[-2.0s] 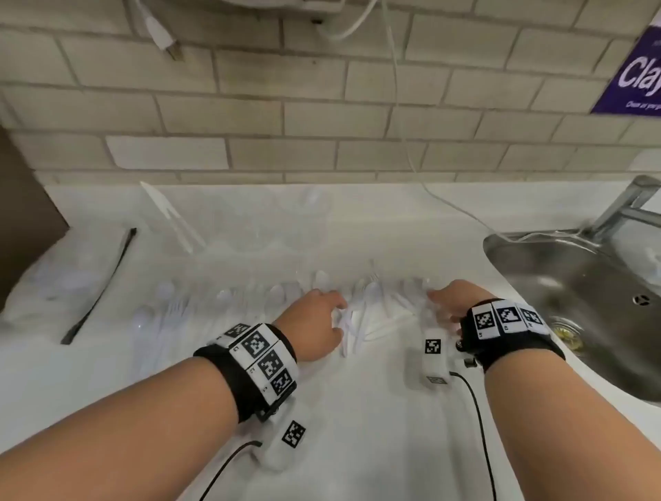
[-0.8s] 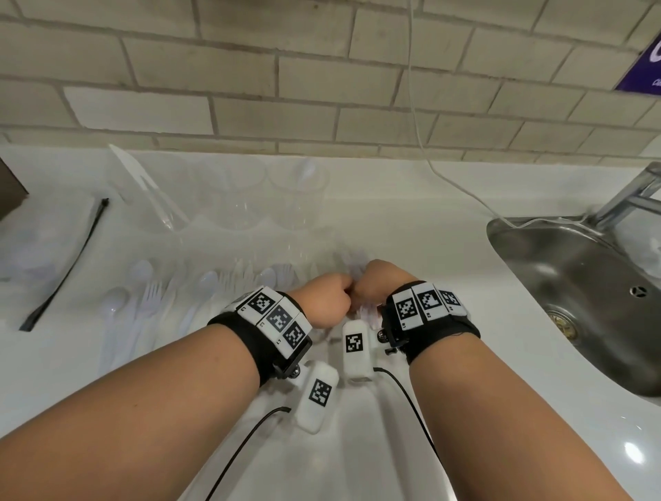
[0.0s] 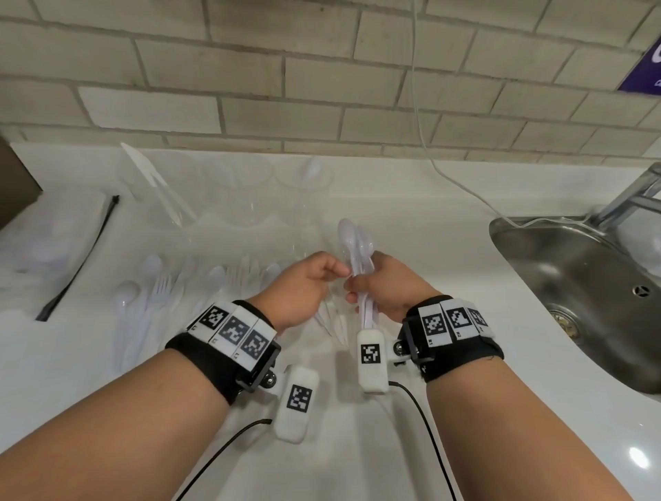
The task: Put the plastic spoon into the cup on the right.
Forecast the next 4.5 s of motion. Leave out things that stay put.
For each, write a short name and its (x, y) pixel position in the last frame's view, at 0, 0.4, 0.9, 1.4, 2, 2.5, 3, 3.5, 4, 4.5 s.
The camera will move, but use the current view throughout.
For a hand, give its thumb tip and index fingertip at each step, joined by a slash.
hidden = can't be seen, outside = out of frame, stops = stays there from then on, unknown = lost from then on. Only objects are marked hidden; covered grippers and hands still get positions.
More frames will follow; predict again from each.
bunch of white plastic cutlery: (359, 267) (336, 167) (255, 182) (211, 182) (175, 201) (121, 200) (119, 218) (108, 232) (92, 215) (118, 220)
white plastic knives: hidden hidden hidden hidden hidden hidden (166, 208) (202, 97) (157, 137) (135, 157)
left hand: (322, 290)/(346, 275) (278, 246)/(314, 274) (245, 256)/(270, 256) (185, 225)/(224, 232) (212, 212)/(220, 219) (152, 183)/(179, 203) (140, 192)/(179, 212) (129, 212)/(142, 211) (111, 196)/(150, 195) (144, 197)/(175, 198)
right hand: (346, 286)/(350, 270) (311, 180)/(329, 153) (224, 205)/(243, 194) (184, 219)/(184, 205) (171, 255)/(159, 260) (149, 238)/(170, 227) (148, 171)/(163, 189) (201, 63)/(199, 70) (133, 122)/(154, 122) (132, 171)/(128, 154)

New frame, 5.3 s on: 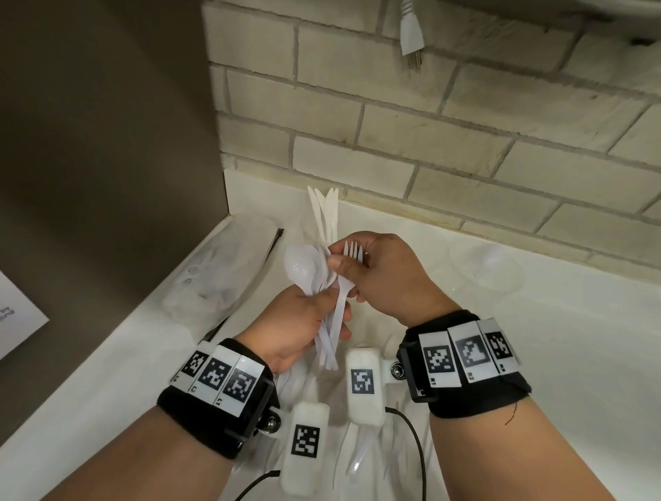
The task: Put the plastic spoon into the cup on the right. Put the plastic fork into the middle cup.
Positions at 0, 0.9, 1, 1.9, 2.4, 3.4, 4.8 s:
bunch of white plastic cutlery: (318, 294) (328, 288) (330, 284) (340, 298) (347, 298) (431, 325) (480, 278)
white plastic forks: (346, 281) (368, 255) (367, 255) (432, 211) (418, 254) stops
left hand: (342, 284)/(358, 301) (357, 287)/(354, 279) (359, 285)/(356, 276) (358, 295)/(366, 304) (365, 293)/(371, 306) (448, 340)/(445, 337) (419, 442)/(429, 405)
right hand: (331, 256)/(327, 254) (328, 256)/(355, 246) (338, 263)/(356, 250) (422, 202)/(429, 189) (456, 187)/(449, 174) (423, 298)/(444, 298) (511, 385)/(503, 359)

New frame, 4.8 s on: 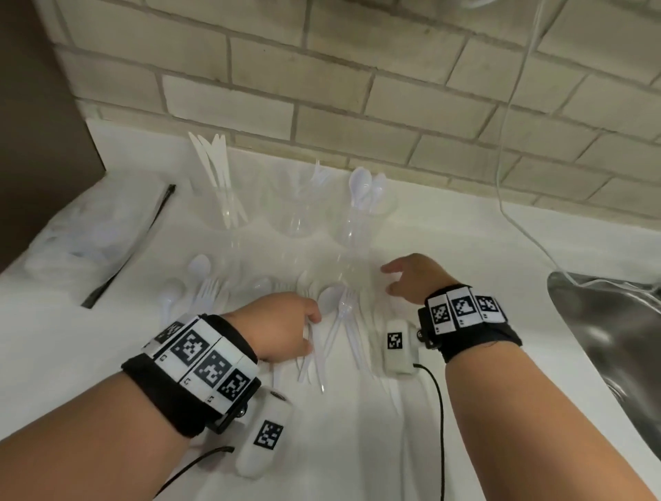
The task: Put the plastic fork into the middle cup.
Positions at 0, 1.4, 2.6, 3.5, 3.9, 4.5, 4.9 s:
bunch of white plastic cutlery: (341, 331) (331, 308) (347, 215) (308, 210) (258, 221) (197, 203) (237, 240)
left hand: (313, 342)/(323, 315) (312, 331)/(333, 326) (280, 253)/(305, 275) (231, 199)/(283, 224) (282, 220)/(289, 228) (214, 190)/(231, 201) (259, 234)/(263, 222)
right hand: (389, 288)/(385, 271) (320, 345)/(336, 330) (318, 219)/(325, 197) (256, 226)/(253, 223) (225, 295)/(221, 277) (222, 240)/(240, 239) (205, 212)/(235, 211)

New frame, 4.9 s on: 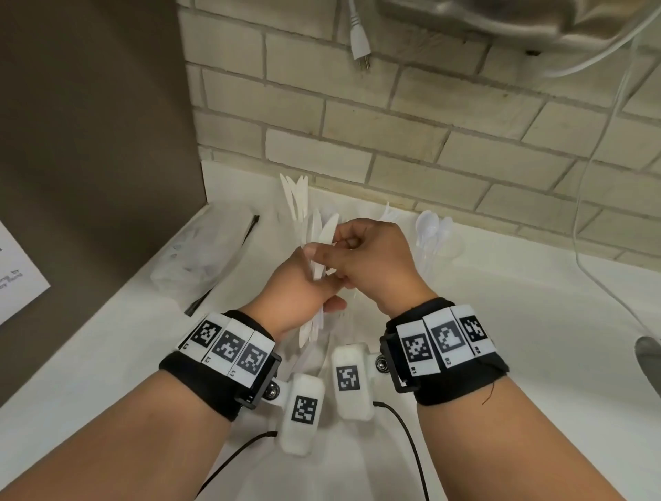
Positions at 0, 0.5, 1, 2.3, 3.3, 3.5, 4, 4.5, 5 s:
bunch of white plastic cutlery: (318, 271) (330, 269) (333, 270) (327, 255) (289, 264) (276, 263) (249, 248) (251, 250) (277, 254)
white plastic knives: hidden hidden hidden (345, 280) (362, 291) (372, 247) (332, 136) (309, 181) (301, 202)
left hand: (343, 269)/(347, 258) (342, 253)/(345, 264) (348, 260)/(354, 254) (340, 252)/(364, 262) (301, 257)/(311, 256) (283, 253)/(295, 257) (269, 242)/(272, 246) (269, 243)/(273, 246) (286, 244)/(303, 249)
right hand: (305, 247)/(330, 247) (336, 243)/(338, 245) (329, 239)/(333, 223) (344, 233)/(337, 230) (367, 244)/(355, 252) (376, 208)/(365, 212) (326, 126)/(322, 122) (305, 154)/(302, 154) (332, 149)/(327, 146)

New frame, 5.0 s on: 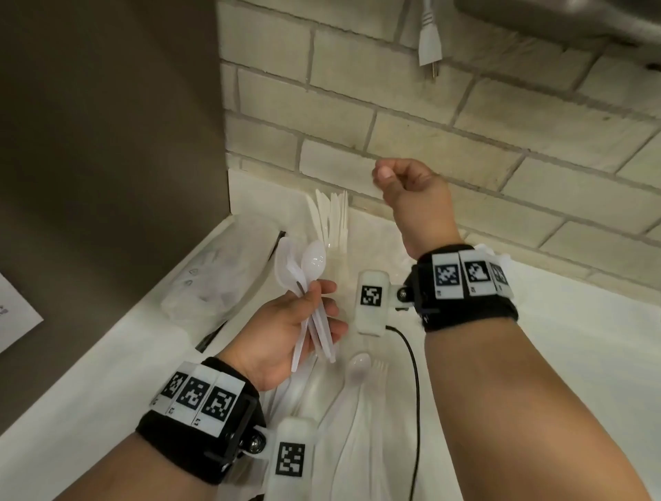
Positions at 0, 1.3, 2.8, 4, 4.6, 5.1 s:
bunch of white plastic cutlery: (307, 294) (370, 327) (364, 329) (353, 298) (378, 314) (551, 294)
white plastic forks: hidden hidden (386, 283) (449, 213) (430, 243) (416, 266)
left hand: (319, 285)/(338, 289) (376, 323)/(397, 326) (371, 327)/(379, 323) (352, 306)/(364, 313) (371, 304)/(391, 326) (339, 308)/(353, 311)
right hand: (380, 171)/(374, 166) (390, 271)/(393, 267) (362, 289)/(362, 265) (439, 204)/(445, 188) (397, 236)/(398, 224) (520, 231)/(513, 229)

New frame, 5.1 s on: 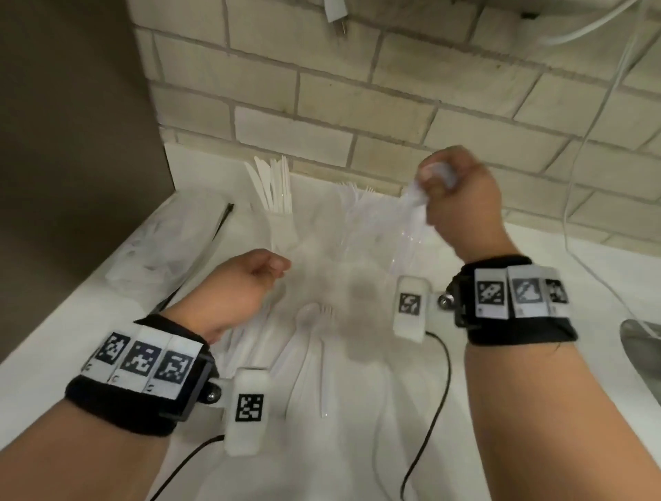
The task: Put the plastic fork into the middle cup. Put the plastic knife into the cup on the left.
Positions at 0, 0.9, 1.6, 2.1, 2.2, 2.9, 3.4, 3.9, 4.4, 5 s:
bunch of white plastic cutlery: (421, 205) (415, 245) stops
bunch of white plastic cutlery: (289, 346) (283, 348) (278, 343) (285, 339) (287, 339) (286, 318) (284, 317) (332, 248) (319, 232) (307, 231)
left hand: (277, 257)/(293, 261) (251, 400)/(256, 294) (263, 319)/(278, 307) (283, 311)/(287, 329) (286, 313)/(291, 333) (273, 339)/(297, 340) (268, 342)/(294, 339) (274, 289)/(298, 322) (274, 280)/(307, 299) (255, 247)/(301, 250)
right hand: (428, 171)/(421, 169) (358, 266)/(373, 250) (274, 329)/(307, 350) (273, 354)/(295, 345) (279, 362)/(295, 353) (281, 343)/(292, 331) (285, 339)/(297, 316) (319, 259)/(317, 241) (280, 228)/(308, 215) (262, 255)/(275, 238)

